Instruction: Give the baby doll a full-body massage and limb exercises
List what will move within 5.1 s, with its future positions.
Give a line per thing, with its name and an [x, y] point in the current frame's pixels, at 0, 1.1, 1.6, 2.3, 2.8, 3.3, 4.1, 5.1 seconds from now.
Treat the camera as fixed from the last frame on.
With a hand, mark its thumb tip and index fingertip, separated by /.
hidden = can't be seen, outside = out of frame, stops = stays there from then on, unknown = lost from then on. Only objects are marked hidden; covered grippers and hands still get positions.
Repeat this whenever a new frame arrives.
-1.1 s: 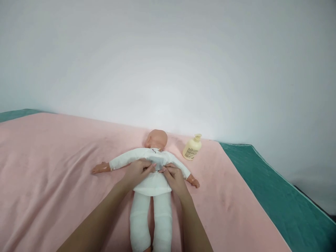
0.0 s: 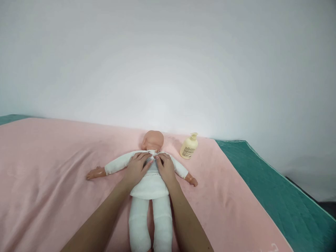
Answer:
left hand: [152, 160]/[153, 155] [146, 156]/[149, 154] [152, 187]/[142, 198] [152, 177]/[147, 185] [147, 182]/[153, 180] [147, 181]/[154, 176] [148, 167]/[153, 165] [154, 162]/[154, 158]

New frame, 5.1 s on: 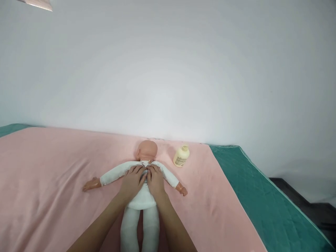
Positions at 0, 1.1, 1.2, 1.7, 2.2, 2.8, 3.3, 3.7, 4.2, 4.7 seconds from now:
left hand: [145, 173]/[147, 168] [132, 178]/[136, 173] [130, 184]/[135, 179] [138, 205]/[144, 204] [137, 203]/[143, 196] [138, 201]/[144, 196] [142, 195]/[147, 191] [143, 191]/[147, 185] [141, 180]/[144, 179] [145, 173]/[147, 170]
right hand: [150, 170]/[145, 167] [154, 172]/[150, 167] [155, 176]/[150, 173] [152, 202]/[143, 202] [154, 197]/[146, 195] [152, 196]/[145, 195] [153, 190]/[145, 191] [153, 185]/[147, 187] [154, 176]/[148, 178] [150, 170]/[146, 171]

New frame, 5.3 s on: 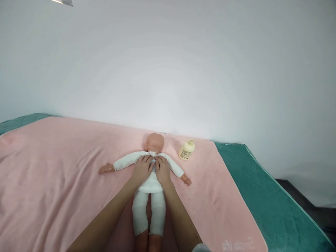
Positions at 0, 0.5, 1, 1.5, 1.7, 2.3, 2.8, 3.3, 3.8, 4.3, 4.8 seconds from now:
left hand: [153, 162]/[155, 157] [153, 162]/[154, 156] [134, 163]/[138, 161] [139, 184]/[145, 184] [143, 187]/[149, 189] [146, 184]/[150, 185] [149, 183]/[152, 178] [148, 181]/[150, 174] [149, 171]/[150, 167] [155, 164]/[155, 161] [155, 165]/[155, 158]
right hand: [157, 160]/[153, 157] [157, 160]/[153, 155] [161, 161]/[158, 156] [161, 181]/[155, 181] [159, 186]/[153, 186] [159, 181]/[153, 181] [159, 177]/[153, 177] [158, 176]/[154, 175] [161, 167]/[156, 168] [158, 160]/[153, 160] [156, 162]/[153, 157]

